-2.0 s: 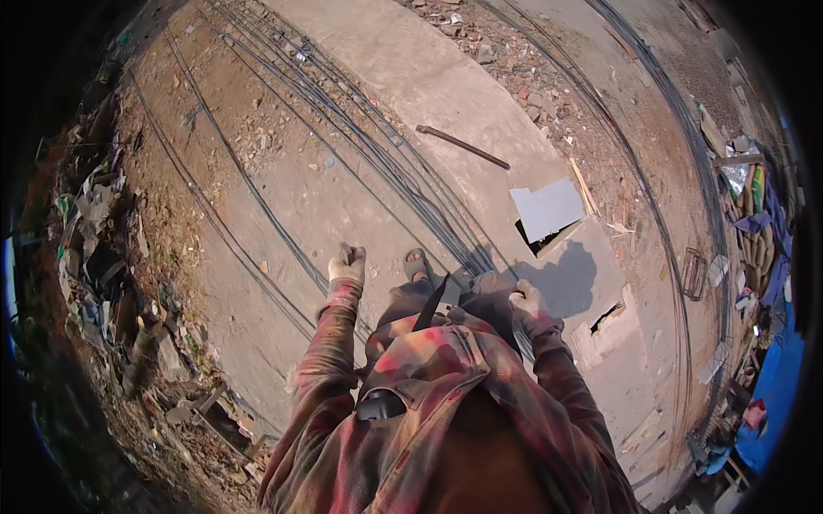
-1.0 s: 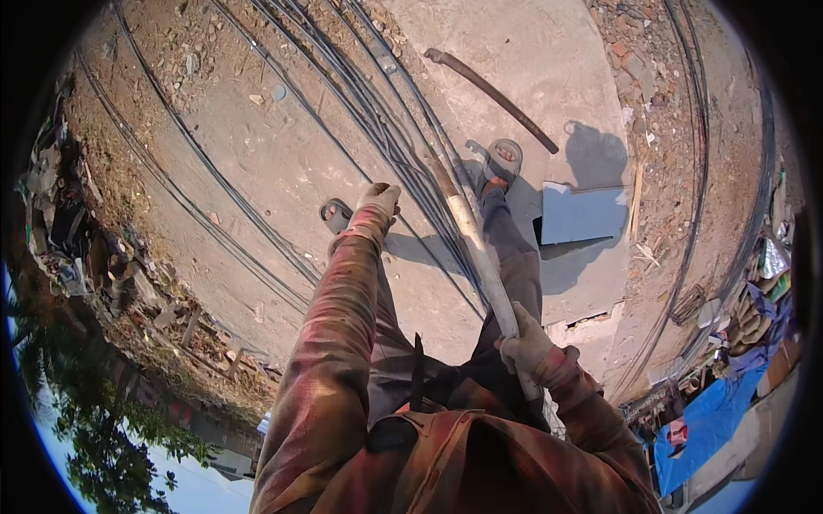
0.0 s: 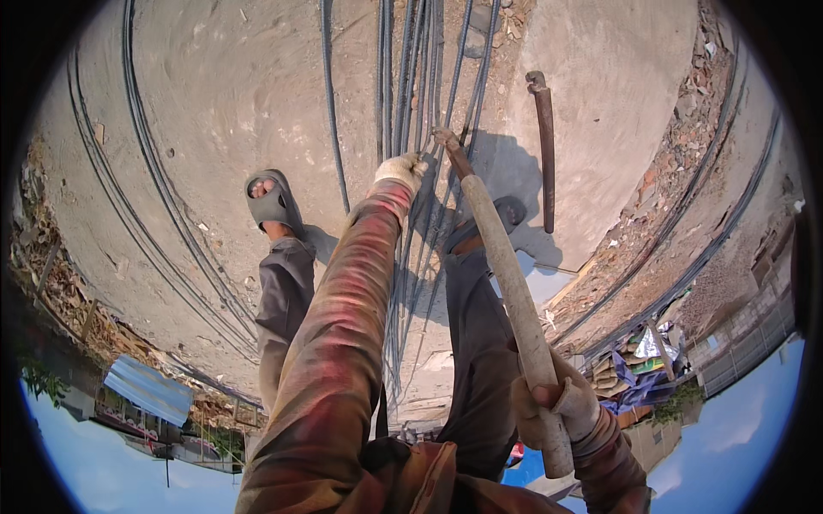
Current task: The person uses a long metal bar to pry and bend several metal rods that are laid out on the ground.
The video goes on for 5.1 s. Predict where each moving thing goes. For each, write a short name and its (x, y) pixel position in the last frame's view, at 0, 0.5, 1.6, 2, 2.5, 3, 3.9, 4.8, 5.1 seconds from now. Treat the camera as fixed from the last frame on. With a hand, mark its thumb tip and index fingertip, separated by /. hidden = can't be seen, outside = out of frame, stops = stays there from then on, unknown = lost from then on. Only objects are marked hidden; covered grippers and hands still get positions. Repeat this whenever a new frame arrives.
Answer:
long metal bending bar with pale pipe handle: (499, 251) (453, 211) (527, 214) (521, 255) (556, 374) (589, 427) (709, 423) (561, 464) (607, 487)
long kinked steel rod: (422, 152) (416, 137) (436, 141) (440, 145) (444, 305) (515, 404) (743, 358) (514, 425) (612, 466)
left hand: (418, 165)/(416, 162) (409, 168)/(406, 153) (438, 168)/(429, 163) (440, 173)/(433, 168) (624, 406)/(606, 391) (621, 420)/(611, 398) (703, 457)/(681, 434) outside/(555, 511) outside
right hand: (546, 386)/(519, 346) (547, 353)/(505, 314) (609, 357)/(612, 290) (580, 416)/(591, 352) (581, 501)/(577, 469) (600, 503)/(595, 482) (663, 506)/(658, 490) (562, 469)/(542, 481) (578, 464)/(554, 461)

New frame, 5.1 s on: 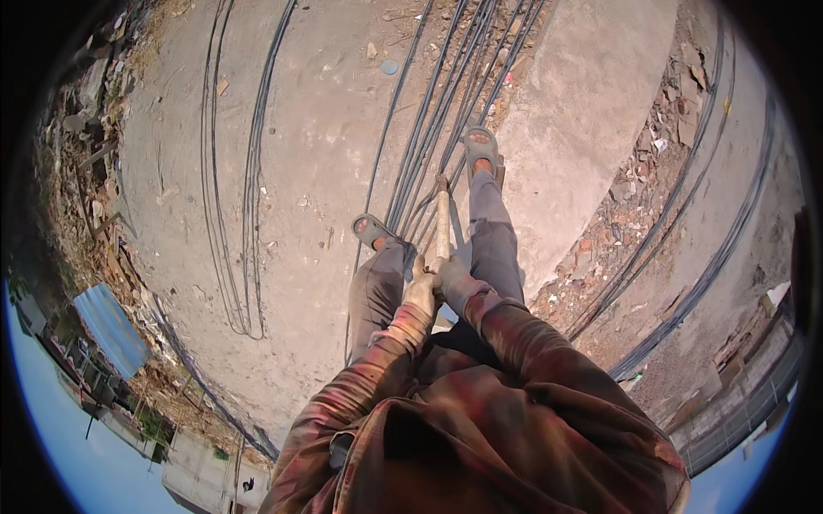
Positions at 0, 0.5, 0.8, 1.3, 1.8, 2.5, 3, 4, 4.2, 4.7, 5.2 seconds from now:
long metal bending bar with pale pipe handle: (444, 231) (464, 201) (455, 216) (423, 240) (437, 237) (430, 210) (424, 220) (418, 197) (370, 218) (377, 226) (366, 258)
long kinked steel rod: (431, 194) (458, 167) (445, 179) (411, 205) (425, 207) (419, 175) (415, 180) (418, 189) (418, 189) (421, 211) (377, 195)
left hand: (439, 279)/(428, 260) (470, 262)/(461, 257) (470, 282)/(453, 276) (427, 306)/(409, 292) (439, 293)/(423, 284) (437, 259)/(425, 246) (435, 268)/(419, 256) (400, 232)/(398, 231) (371, 246)/(370, 242) (392, 248)/(388, 238) (353, 249)/(350, 251)
right hand: (444, 256)/(436, 259) (449, 234)/(455, 236) (444, 253)/(450, 255) (410, 285)/(421, 277) (424, 267)/(430, 269) (412, 236)/(410, 241) (419, 248)/(420, 252) (417, 213)/(415, 216) (373, 242)/(372, 243) (375, 259)/(377, 259) (365, 314)/(374, 299)

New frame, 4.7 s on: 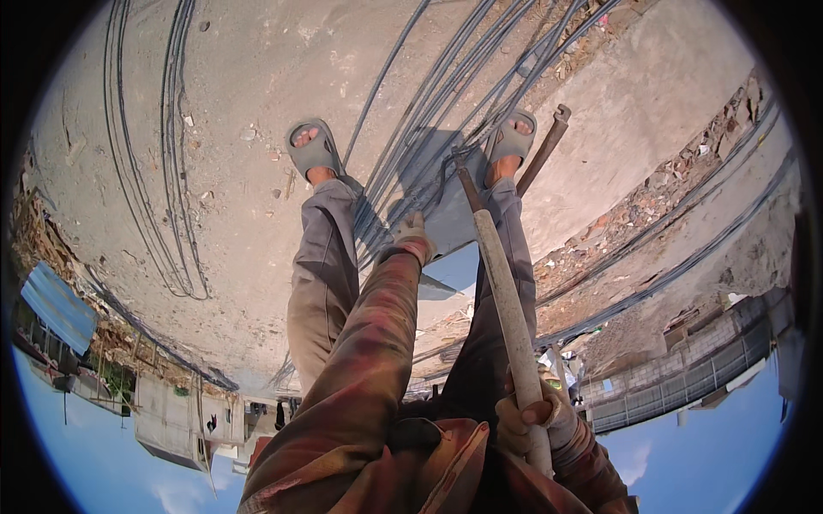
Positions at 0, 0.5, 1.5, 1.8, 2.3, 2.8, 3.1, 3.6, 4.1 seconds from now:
long metal bending bar with pale pipe handle: (502, 285) (456, 349) (286, 290) (251, 273) (242, 254) (248, 262) (221, 271) (258, 261) (286, 271)
long kinked steel rod: (447, 159) (386, 127) (363, 76) (364, 76) (360, 69) (366, 85) (366, 81) (369, 83) (309, 97)
left hand: (429, 240)/(419, 217) (364, 247)/(355, 245) (298, 191)/(300, 191) (290, 193)/(290, 186) (275, 187)/(277, 182) (289, 193)/(291, 189) (289, 193)/(289, 190) (292, 188)/(296, 184) (284, 207)/(285, 201)
right hand: (531, 415)/(510, 386) (471, 473)/(470, 426) (301, 388)/(310, 344) (259, 370)/(277, 321) (242, 347)/(263, 305) (237, 354)/(276, 319) (211, 376)/(243, 355) (245, 377)/(289, 347) (295, 371)/(313, 340)

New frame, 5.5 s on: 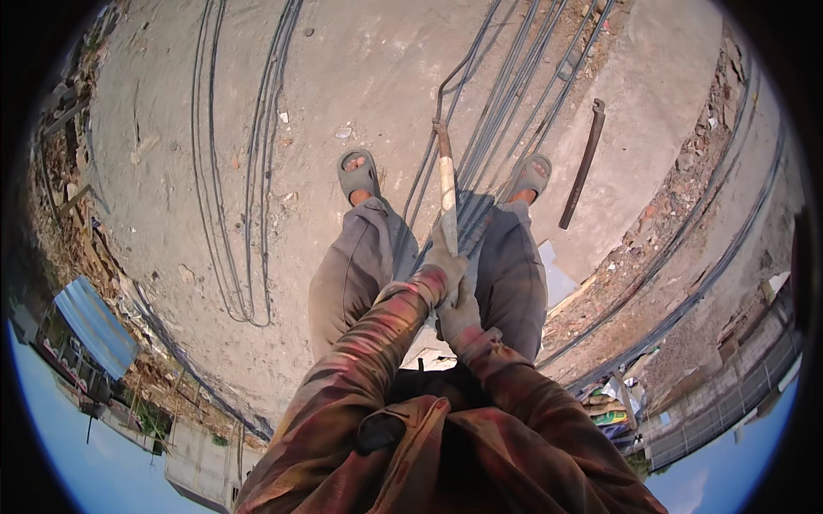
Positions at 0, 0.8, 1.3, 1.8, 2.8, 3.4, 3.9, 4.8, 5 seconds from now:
long metal bending bar with pale pipe handle: (449, 212) (440, 210) (449, 209) (474, 197) (561, 163) (592, 183) (617, 177) (626, 156) (629, 148)
long kinked steel rod: (441, 90) (437, 93) (454, 90) (447, 90) (466, 82) (540, 115) (554, 125) (550, 124) (548, 123)
left hand: (460, 258)/(439, 228) (452, 259)/(430, 228) (452, 265)/(435, 231) (498, 235)/(487, 227) (461, 104)/(450, 99) (526, 132)/(522, 129) (549, 147)/(544, 143) stops
right hand: (438, 293)/(451, 275) (427, 298)/(442, 279) (429, 301)/(448, 282) (480, 280)/(480, 254) (592, 245)/(579, 228) (645, 276)/(621, 257) (667, 232)/(645, 237) (683, 195)/(662, 189) (689, 177)/(664, 178)

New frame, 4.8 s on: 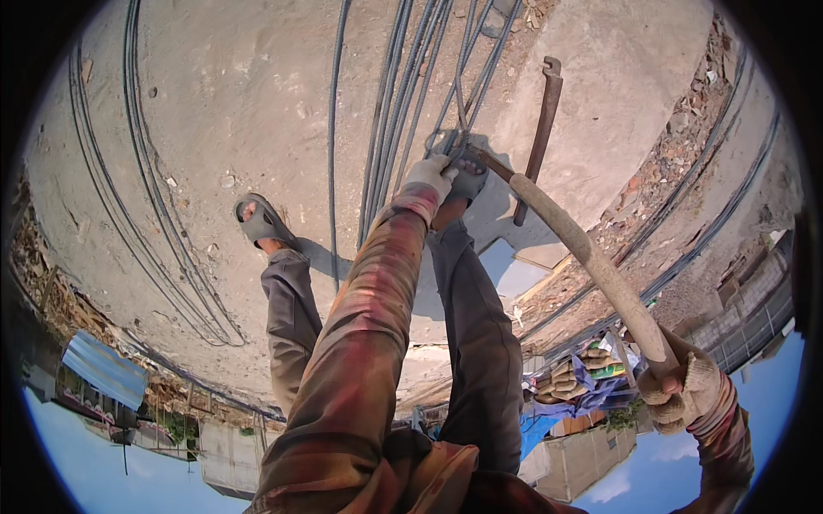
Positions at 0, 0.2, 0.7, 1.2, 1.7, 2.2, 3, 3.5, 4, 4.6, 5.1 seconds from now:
long metal bending bar with pale pipe handle: (579, 244) (587, 241) (616, 243) (620, 248) (672, 297) (658, 346) (559, 397) (591, 296) (612, 271) (618, 251) (603, 247)
long kinked steel rod: (463, 126) (460, 123) (469, 123) (479, 121) (631, 152) (649, 224) (521, 224) (513, 153) (510, 151) (497, 148) (488, 150)
left hand: (454, 171)/(449, 161) (453, 168)/(446, 158) (461, 169)/(456, 161) (473, 168)/(466, 160) (586, 272)/(571, 268) (646, 372)/(634, 350) (483, 345)/(472, 325) (484, 175)/(477, 167) (479, 174)/(474, 174) (479, 173)/(475, 168) (467, 172)/(461, 168)
right hand: (662, 389)/(637, 331) (691, 378)/(645, 327) (697, 362)/(656, 321) (693, 362)/(659, 327) (701, 384)/(679, 366) (672, 425)/(661, 418) (545, 464)/(547, 443) (614, 391)/(610, 366) (653, 367)/(646, 330) (674, 335)/(661, 296) (664, 337)/(647, 300)

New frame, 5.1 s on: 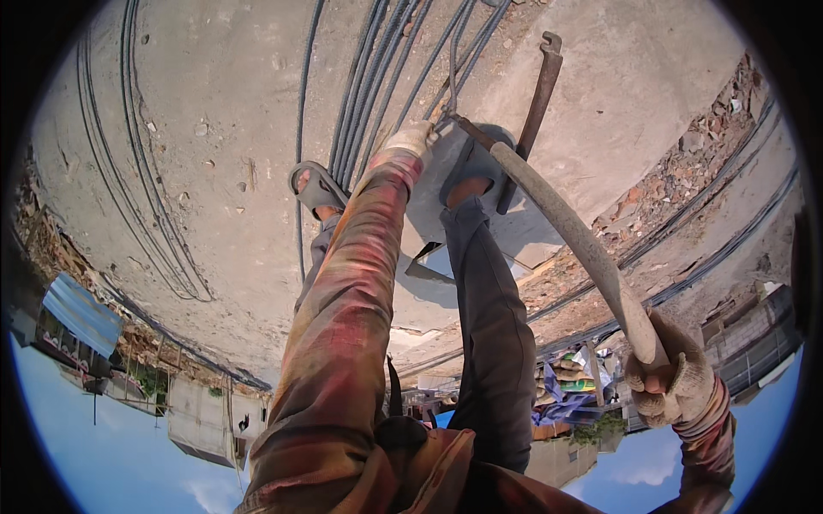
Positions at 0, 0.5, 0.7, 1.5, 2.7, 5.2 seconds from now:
long metal bending bar with pale pipe handle: (576, 231) (523, 290) (551, 344) (473, 286) (492, 242) (560, 322)
long kinked steel rod: (453, 108) (436, 105) (451, 111) (426, 113) (421, 116) (721, 298)
left hand: (430, 135)/(426, 132) (420, 140)/(407, 129) (432, 170)/(411, 142) (399, 154)/(399, 148) (394, 162)/(396, 155) (512, 437)/(495, 415)
right hand: (647, 379)/(631, 319) (554, 440)/(559, 378) (573, 473)/(570, 435) (527, 449)/(529, 381) (573, 382)/(543, 337) (500, 369)/(500, 365)

